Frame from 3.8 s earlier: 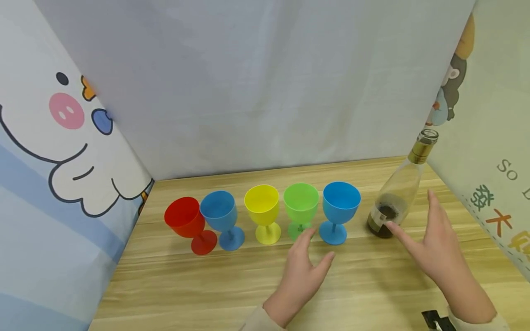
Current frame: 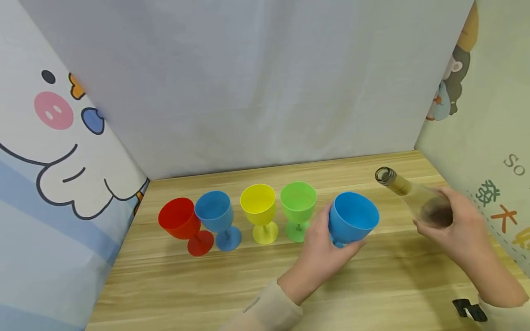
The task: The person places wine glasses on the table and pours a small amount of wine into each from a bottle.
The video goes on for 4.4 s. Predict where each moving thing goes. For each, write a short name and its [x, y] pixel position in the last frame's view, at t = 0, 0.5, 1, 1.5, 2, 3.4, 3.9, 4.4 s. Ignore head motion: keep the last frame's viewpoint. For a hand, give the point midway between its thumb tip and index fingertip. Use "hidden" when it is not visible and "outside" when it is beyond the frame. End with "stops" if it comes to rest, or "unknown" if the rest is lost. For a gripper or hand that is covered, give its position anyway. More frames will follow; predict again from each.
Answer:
blue plastic wine glass: [351, 221] [339, 224] [336, 229] [333, 233] stops
clear glass wine bottle: [422, 200] [422, 210] [431, 215] [436, 212] [440, 208] stops
left hand: [342, 216] [330, 221] [327, 225] [325, 228] stops
right hand: [411, 202] [417, 211] [422, 214] [426, 212] [430, 209] [432, 204] stops

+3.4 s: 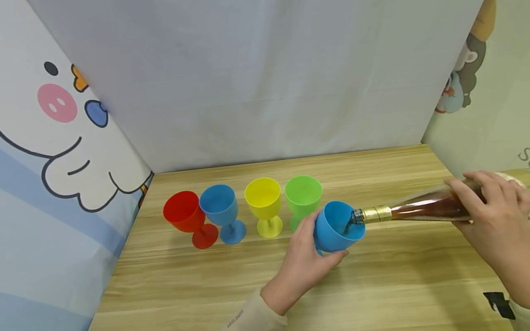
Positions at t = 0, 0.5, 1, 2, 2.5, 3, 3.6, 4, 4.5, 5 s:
blue plastic wine glass: [337, 229] [337, 229] [337, 229] [345, 223] [351, 215] [357, 205] [361, 196] stops
clear glass wine bottle: [447, 202] [448, 202] [449, 203] [440, 213] [436, 210] [443, 205] [443, 204] [443, 204] [440, 205] [437, 205]
left hand: [329, 225] [329, 225] [329, 225] [336, 219] [343, 211] [347, 202] [352, 193] [357, 192] [352, 193] [345, 212]
right hand: [439, 199] [440, 199] [441, 201] [430, 212] [429, 209] [430, 206] [429, 209] [424, 211] [419, 211] [417, 210]

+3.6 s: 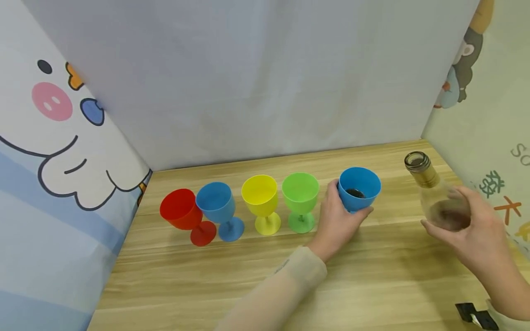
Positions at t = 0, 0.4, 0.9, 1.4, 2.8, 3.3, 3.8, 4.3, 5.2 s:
green plastic wine glass: [301, 197] [301, 197] [301, 197] [301, 197] [301, 197] [301, 197] [303, 196] [306, 198] [312, 212]
clear glass wine bottle: [439, 200] [439, 200] [436, 201] [432, 201] [425, 201] [426, 202] [426, 202] [426, 204] [418, 210]
left hand: [349, 190] [354, 188] [349, 190] [342, 209] [297, 220] [293, 204] [298, 198] [303, 196] [307, 211]
right hand: [424, 205] [420, 207] [415, 207] [413, 206] [409, 207] [409, 207] stops

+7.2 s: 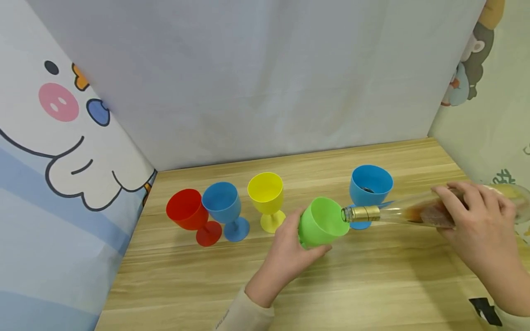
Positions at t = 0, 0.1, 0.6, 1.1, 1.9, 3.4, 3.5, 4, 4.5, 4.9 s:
green plastic wine glass: [322, 224] [322, 224] [323, 226] [323, 226] [323, 227] [324, 226] [323, 226] [322, 222] [320, 217] [317, 210]
left hand: [315, 224] [315, 225] [316, 226] [317, 226] [317, 226] [316, 226] [316, 226] [314, 222] [313, 216] [310, 210]

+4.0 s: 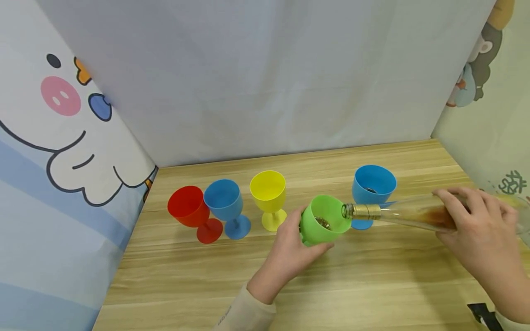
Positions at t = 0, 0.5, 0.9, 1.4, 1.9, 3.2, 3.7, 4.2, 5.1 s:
green plastic wine glass: [324, 222] [322, 216] [319, 209] [320, 204] [320, 199] [321, 190] stops
left hand: [316, 222] [315, 216] [312, 209] [313, 203] [313, 197] [314, 189] [308, 210] [287, 226] [265, 210]

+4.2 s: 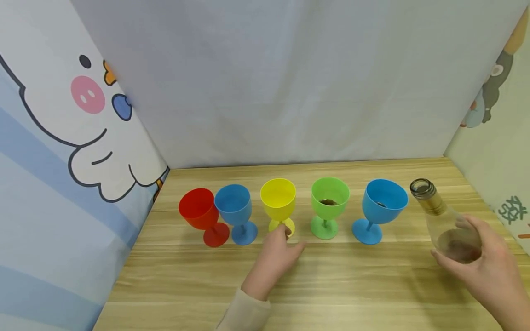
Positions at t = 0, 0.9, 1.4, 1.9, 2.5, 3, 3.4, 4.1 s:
yellow plastic wine glass: [279, 202] [279, 202] [279, 202] [278, 202] [286, 207] [300, 215] [310, 224] [318, 233]
clear glass wine bottle: [450, 230] [450, 230] [448, 232] [447, 232] [446, 233] [439, 231] [429, 233] [430, 240]
left hand: [293, 235] [272, 217] [274, 207] [276, 203] [284, 208] [295, 216] [304, 224] [312, 232]
right hand: [433, 231] [433, 231] [431, 232] [429, 233] [429, 231] [426, 233] [423, 233] [422, 236]

